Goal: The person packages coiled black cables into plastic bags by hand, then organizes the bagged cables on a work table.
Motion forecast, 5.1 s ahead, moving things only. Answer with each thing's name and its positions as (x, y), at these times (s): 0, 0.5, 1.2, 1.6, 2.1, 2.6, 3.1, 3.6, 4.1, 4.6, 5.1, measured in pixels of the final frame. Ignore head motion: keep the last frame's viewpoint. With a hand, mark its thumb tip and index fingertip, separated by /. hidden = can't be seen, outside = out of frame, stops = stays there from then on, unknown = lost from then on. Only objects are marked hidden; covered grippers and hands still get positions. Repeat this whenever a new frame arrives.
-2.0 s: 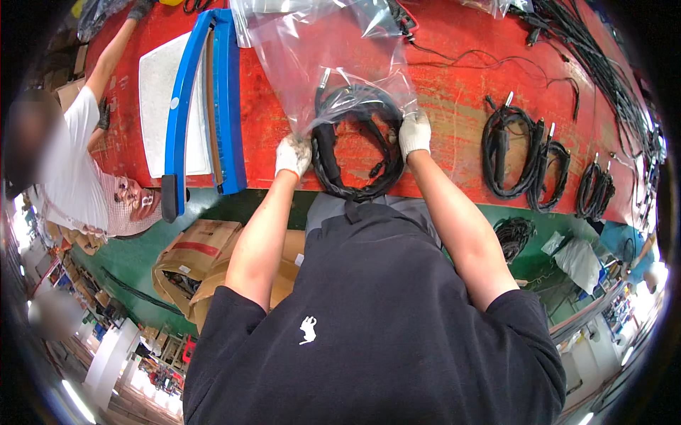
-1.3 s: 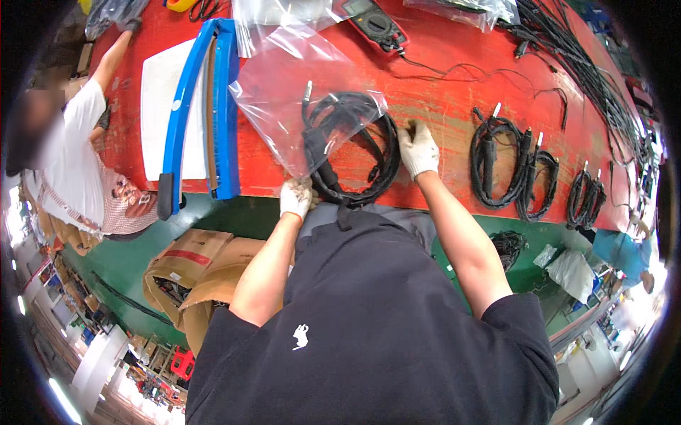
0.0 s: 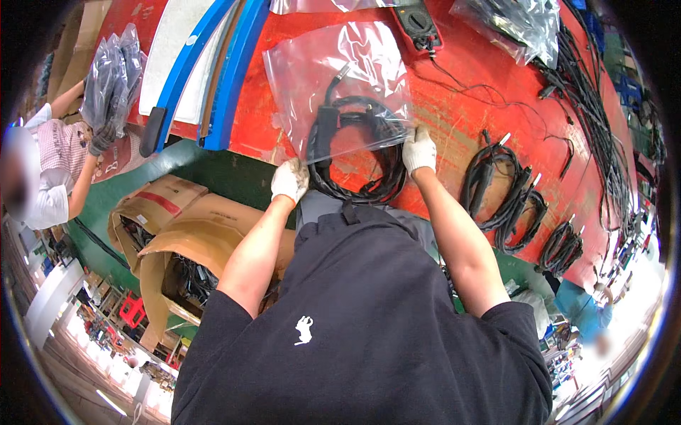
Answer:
coiled black cable: (356, 149) (364, 144) (354, 125) (338, 129) (375, 121) hidden outside outside hidden hidden hidden
clear plastic bag: (338, 90) (354, 104) (348, 122) (337, 123) (371, 106) hidden outside outside hidden hidden hidden
coiled black cable: (494, 186) (494, 186) (494, 186) (494, 186) (494, 186) (494, 186) (494, 186) (482, 184) (421, 154) (370, 133) (354, 130)
left hand: (304, 167)/(300, 173) (315, 177)/(314, 182) (352, 186)/(356, 193) (271, 165)/(260, 160) (210, 94)/(221, 97) unknown
right hand: (413, 126)/(416, 131) (418, 148)/(419, 153) (404, 154)/(394, 156) (421, 113)/(416, 120) (510, 81)/(502, 105) unknown

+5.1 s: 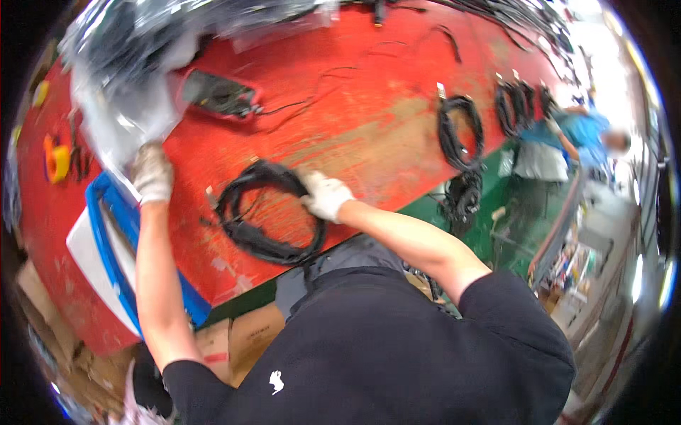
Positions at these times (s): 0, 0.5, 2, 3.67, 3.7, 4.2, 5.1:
clear plastic bag: (128, 122) (157, 123) (201, 137) (195, 164) (194, 167) (186, 156) (185, 168)
left hand: (162, 151)/(161, 144) (213, 158)/(197, 159) (191, 203)/(194, 209) (216, 234)/(201, 234) (214, 230)/(200, 229) (204, 210)/(197, 210) (210, 223)/(205, 229)
right hand: (307, 200)/(304, 173) (223, 154)/(233, 148) (261, 119)/(272, 124) (278, 147)/(278, 129) (276, 146)/(273, 127) (257, 148)/(257, 140) (219, 185)/(207, 178)

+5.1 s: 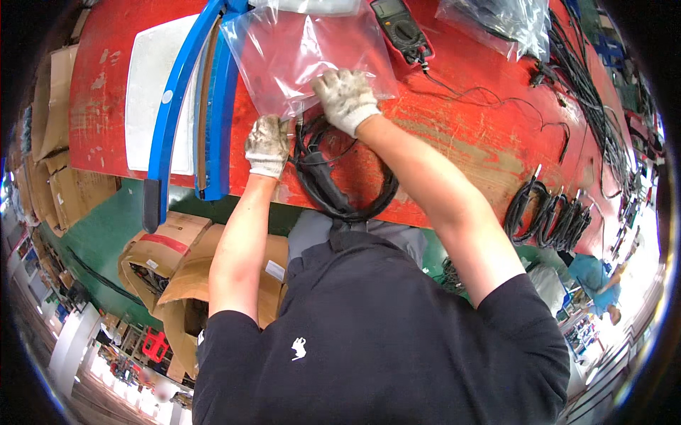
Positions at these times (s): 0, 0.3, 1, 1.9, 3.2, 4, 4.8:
coiled black cable: (346, 168) (346, 168) (346, 168) (360, 167) (371, 167) (362, 153) (337, 124)
clear plastic bag: (309, 58) (300, 58) (317, 75) (330, 88) (354, 115) (348, 118) (338, 121)
left hand: (288, 121)/(278, 123) (286, 127)/(279, 123) (296, 149)/(290, 151) (307, 166)/(301, 170) (329, 198)/(321, 200) (330, 194)/(323, 199) (331, 208)/(332, 208)
right hand: (329, 96)/(322, 82) (374, 70)/(372, 62) (383, 108)/(390, 108) (406, 121)/(403, 122) (430, 154)/(431, 160) (376, 196)/(368, 197) (357, 167)/(350, 174)

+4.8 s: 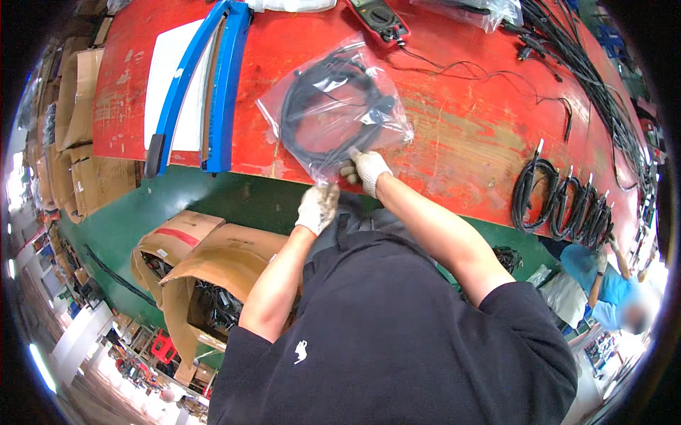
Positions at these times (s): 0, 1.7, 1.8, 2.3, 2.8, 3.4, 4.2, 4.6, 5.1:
coiled black cable: (332, 109) hidden outside outside outside outside hidden hidden hidden
clear plastic bag: (334, 108) hidden outside outside outside outside hidden hidden hidden
coiled black cable: (534, 195) (534, 195) (534, 195) (534, 195) (541, 191) (518, 182) (381, 140) stops
clear plastic bag: hidden hidden hidden outside outside outside outside (304, 16) (315, 28)

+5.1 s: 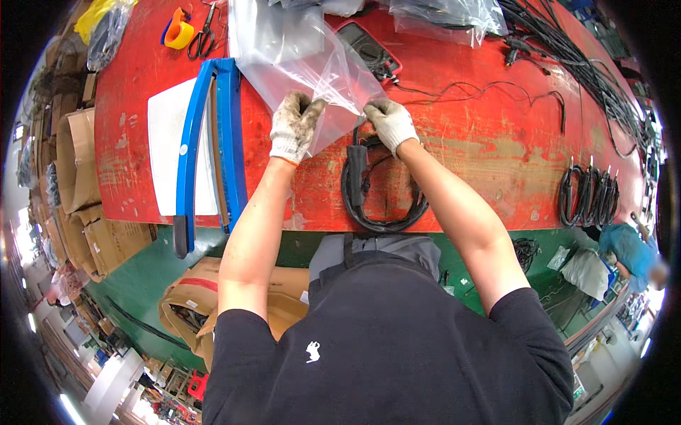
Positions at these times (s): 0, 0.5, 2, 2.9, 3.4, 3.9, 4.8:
clear plastic bag: (309, 80) (303, 62) (445, 94) (435, 95) (404, 104) (438, 62) (409, 90)
clear plastic bag: (298, 74) (293, 68) (297, 79) (301, 110) stops
left hand: (326, 106)/(312, 109) (337, 87)/(326, 70) (303, 107)/(290, 85) (393, 103)/(394, 87) (346, 100)/(346, 110) (338, 58)/(337, 44) (343, 117)/(337, 109)
right hand: (365, 113)/(372, 105) (352, 65)/(346, 55) (527, 66)/(523, 45) (507, 92)/(506, 75) (467, 141)/(460, 149) (490, 110)/(482, 113) (446, 141)/(454, 143)

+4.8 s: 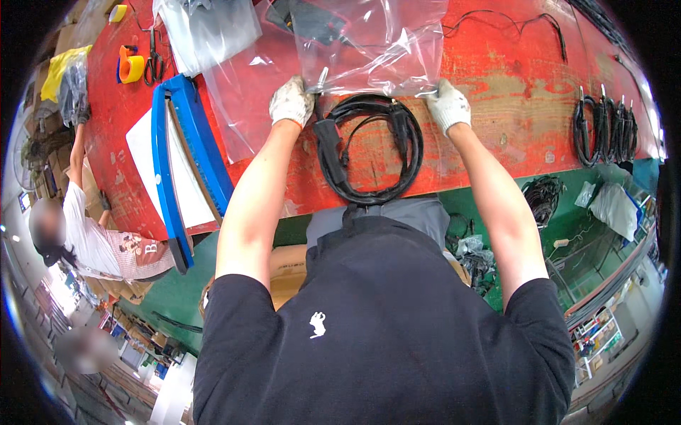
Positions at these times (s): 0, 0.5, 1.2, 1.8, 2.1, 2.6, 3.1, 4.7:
coiled black cable: (369, 149) (371, 154) (381, 159) (388, 156) (390, 157) (391, 155) (399, 153) (374, 124)
clear plastic bag: (370, 45) (357, 57) (369, 72) (348, 86) (344, 80) (356, 88) (368, 90) (365, 102)
left hand: (310, 91)/(303, 85) (320, 115)/(315, 111) (330, 138)/(329, 139) (332, 163)/(327, 169) (331, 159)/(328, 162) (328, 165)/(321, 168) (353, 173)/(351, 174) (359, 177)/(353, 176)
right hand: (431, 90)/(441, 90) (413, 108)/(423, 106) (440, 124)/(432, 124) (434, 113)/(440, 107) (425, 99)/(429, 95) (439, 124)/(439, 120) (450, 130)/(451, 130) (451, 126)/(459, 121)

